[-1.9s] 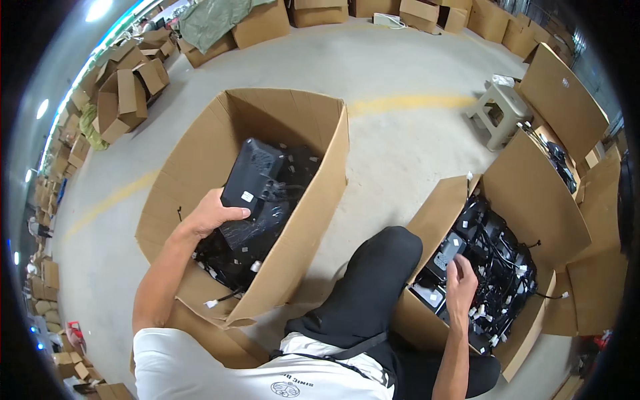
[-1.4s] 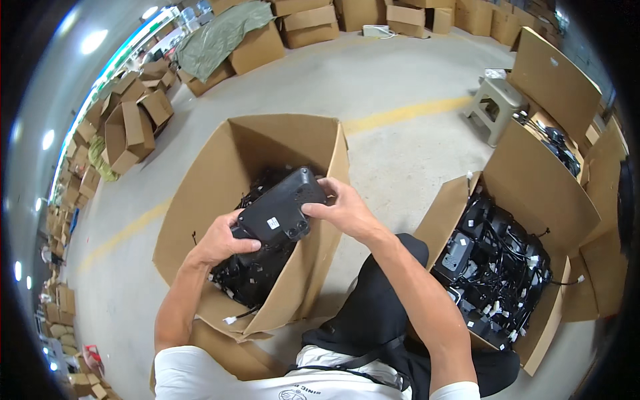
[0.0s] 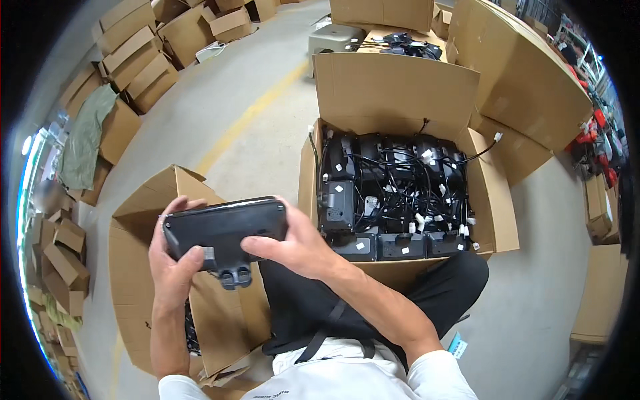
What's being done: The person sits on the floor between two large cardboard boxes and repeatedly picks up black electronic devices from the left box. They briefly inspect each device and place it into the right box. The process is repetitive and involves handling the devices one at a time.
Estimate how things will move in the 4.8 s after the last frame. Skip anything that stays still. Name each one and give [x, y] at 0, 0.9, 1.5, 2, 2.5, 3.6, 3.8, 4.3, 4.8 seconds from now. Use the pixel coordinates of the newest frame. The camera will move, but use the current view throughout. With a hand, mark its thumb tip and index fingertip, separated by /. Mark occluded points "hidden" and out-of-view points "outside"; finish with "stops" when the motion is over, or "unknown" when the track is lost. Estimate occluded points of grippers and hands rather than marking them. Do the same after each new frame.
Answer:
black electronic display device with cables: [225, 235] [309, 268] [307, 277] [332, 246] [397, 187] [391, 209] [390, 199] [392, 200] [372, 205]
black electronic display device with cables: [222, 203] [313, 239] [315, 241] [320, 224] [356, 179] hidden hidden hidden hidden
black electronic display device with cables: hidden hidden hidden hidden hidden hidden hidden [210, 302] [161, 302]
left hand: [206, 246]/[190, 198] [316, 272]/[305, 219] [315, 274]/[314, 226] [296, 168]/[332, 180] [363, 218]/[374, 231] [152, 242]/[147, 232] [197, 302]/[189, 299] [220, 316]/[200, 303] [149, 311]/[151, 306]
right hand: [248, 245]/[254, 210] [316, 264]/[317, 233] [317, 267]/[325, 244] [365, 232]/[355, 221] [434, 191]/[421, 187] [399, 215]/[394, 220] [395, 210]/[402, 222] [398, 220]/[406, 217] [367, 215]/[372, 205]

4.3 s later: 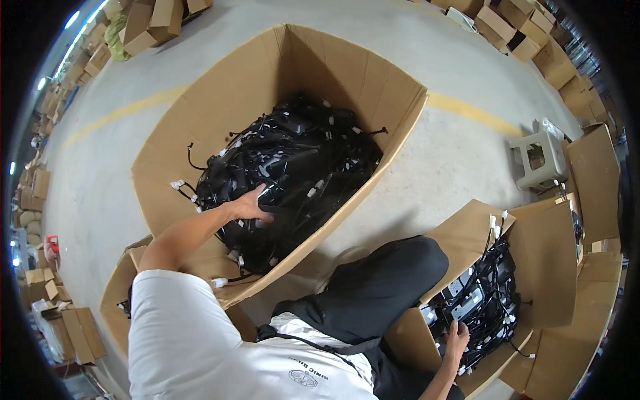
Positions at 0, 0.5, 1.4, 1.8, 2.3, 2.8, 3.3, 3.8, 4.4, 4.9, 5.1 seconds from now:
black electronic display device with cables: [270, 198] [245, 171] [469, 304] [462, 259] [374, 274] [415, 318] [455, 329] [465, 316] [467, 327] stops
black electronic display device with cables: hidden hidden [298, 170] [264, 156] [359, 257] [433, 304] [460, 323] hidden hidden hidden hidden
black electronic display device with cables: hidden hidden hidden hidden hidden hidden hidden hidden hidden [297, 181] [355, 217]
left hand: [268, 222]/[257, 186] [221, 166]/[227, 160] [290, 184]/[282, 181] [246, 175]/[254, 166] [342, 271]/[369, 250] [419, 330]/[416, 296] [447, 279]/[460, 294] [339, 197]/[341, 184] [270, 212]/[263, 200] [275, 216]/[282, 195] [350, 239]/[362, 206]
right hand: [454, 319]/[456, 319] [463, 310]/[469, 305] [472, 311]/[477, 296] [456, 282]/[480, 265] [362, 321]/[386, 291] [451, 333]/[442, 314] [462, 351]/[464, 328] [474, 322]/[466, 318] [475, 336]/[470, 337] [445, 297]/[460, 276] [364, 232]/[393, 197]

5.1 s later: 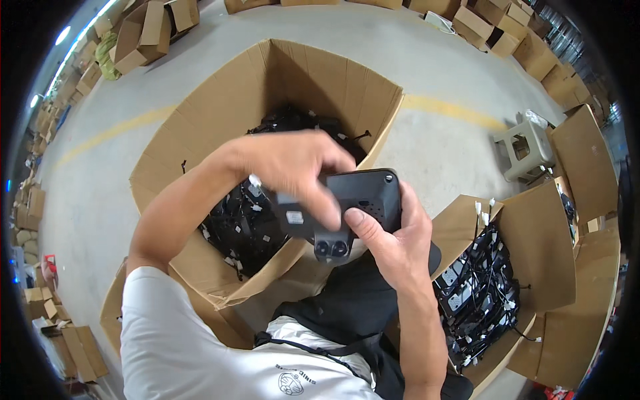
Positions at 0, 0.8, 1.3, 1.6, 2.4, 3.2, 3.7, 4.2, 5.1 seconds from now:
black electronic display device with cables: [340, 205] [429, 295] [450, 294] [458, 293] [466, 317] [453, 318] [452, 337] [452, 335] [485, 338]
black electronic display device with cables: hidden [310, 165] [403, 216] [463, 261] [478, 303] [439, 301] [451, 317] [450, 318] hidden
left hand: [336, 225]/[346, 197] [291, 128]/[300, 127] [410, 218]/[410, 229] [443, 302]/[457, 232] [472, 316]/[477, 269] [450, 319]/[454, 291] [442, 344]/[454, 315] [445, 340]/[456, 315] [484, 309]/[494, 301]
right hand: [349, 217]/[374, 185] [474, 294]/[453, 257] [476, 303]/[464, 276] [477, 301]/[485, 282] [456, 335]/[466, 311] [423, 342]/[453, 337] [447, 339]/[460, 318] [445, 337]/[462, 320] [489, 347]/[485, 343]

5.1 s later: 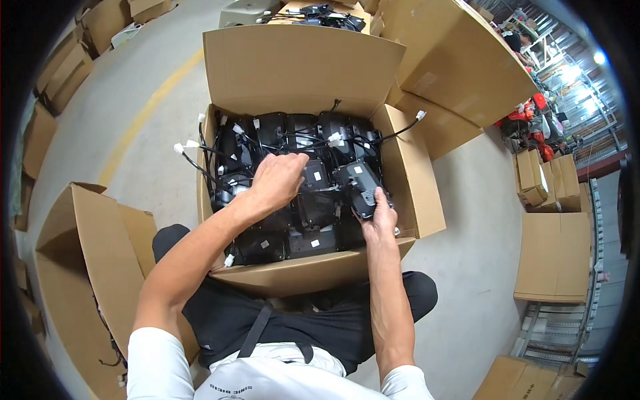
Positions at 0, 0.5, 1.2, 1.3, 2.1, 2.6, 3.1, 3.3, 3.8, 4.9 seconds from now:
black electronic display device with cables: hidden hidden hidden hidden [63, 286] [161, 225] [137, 275] [122, 270] [218, 336] [243, 274]
black electronic display device with cables: hidden hidden hidden hidden [81, 336] [134, 312] [108, 290] [157, 279] [193, 306] [240, 295]
left hand: [302, 185]/[304, 166] [213, 177]/[219, 150] [105, 291]/[103, 287] [130, 306]/[127, 298] [52, 290]/[57, 281] [134, 309]/[129, 312] [93, 310]/[99, 316] [127, 311]/[119, 307] [180, 279]/[178, 267] [199, 276]/[218, 280]
right hand: [379, 186]/[374, 186] [358, 189]/[351, 200] [389, 173]/[390, 196] [387, 172]/[391, 194] [165, 250]/[157, 221] [163, 236]/[165, 210] [140, 285]/[148, 268] [151, 320]/[147, 283] [205, 329]/[196, 285] [269, 274]/[270, 264]

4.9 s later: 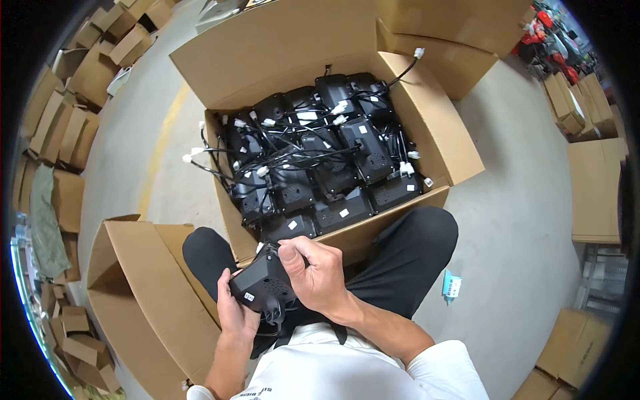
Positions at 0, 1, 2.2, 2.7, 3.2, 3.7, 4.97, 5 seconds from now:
black electronic display device with cables: [262, 258] [285, 243] hidden hidden hidden hidden hidden hidden
black electronic display device with cables: [266, 280] [287, 266] hidden hidden hidden hidden [398, 137] [398, 137]
black electronic display device with cables: hidden hidden hidden [176, 349] [119, 305] [126, 225] [223, 210] [222, 210]
left hand: [226, 268]/[245, 268] [228, 230]/[245, 231] [161, 329]/[163, 335] [180, 337]/[176, 337] [118, 321]/[118, 306] [136, 313]/[129, 313] [229, 278]/[175, 238] [229, 264]/[177, 227]
right hand: [276, 253]/[284, 243] [295, 279]/[310, 240] [420, 131]/[419, 145] [406, 144]/[412, 152] [135, 312]/[140, 293] [140, 240]/[139, 235] [214, 271]/[218, 217] [222, 275]/[221, 218]

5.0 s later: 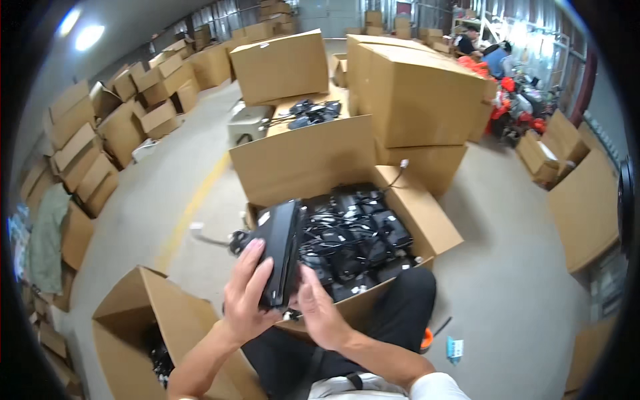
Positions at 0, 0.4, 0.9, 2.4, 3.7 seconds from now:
black electronic display device with cables: [296, 255] [308, 277] [307, 318] [341, 251] hidden
black electronic display device with cables: [275, 250] [308, 299] [305, 337] [341, 258] [326, 292]
large cardboard box with open flaps: [335, 235] [335, 235] [335, 235] [329, 241] [330, 248]
left hand: [292, 293]/[270, 259] [290, 309]/[278, 284] [301, 339]/[275, 322] [256, 255]/[239, 267] [192, 277]/[201, 275]
right hand: [295, 291]/[287, 265] [332, 295]/[331, 280] [325, 335]/[326, 320] [356, 258]/[355, 239] [414, 216]/[419, 209]

